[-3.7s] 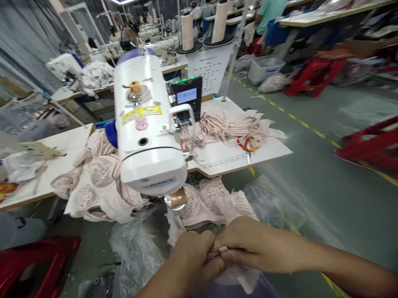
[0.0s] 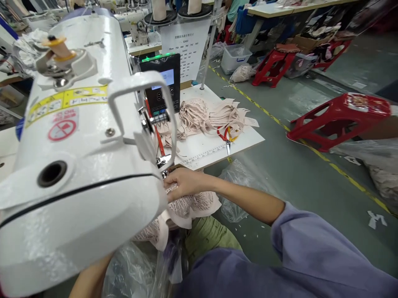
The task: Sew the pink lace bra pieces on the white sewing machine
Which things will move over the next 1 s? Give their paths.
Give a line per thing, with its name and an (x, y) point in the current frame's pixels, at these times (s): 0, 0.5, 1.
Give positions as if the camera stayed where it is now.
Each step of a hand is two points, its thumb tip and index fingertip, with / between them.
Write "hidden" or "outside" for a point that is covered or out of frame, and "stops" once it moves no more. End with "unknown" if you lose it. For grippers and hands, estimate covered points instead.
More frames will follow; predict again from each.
pink lace bra: (182, 205) (171, 207) (178, 203)
right hand: (165, 203)/(167, 194) (189, 203)/(174, 194) (198, 179)/(196, 177)

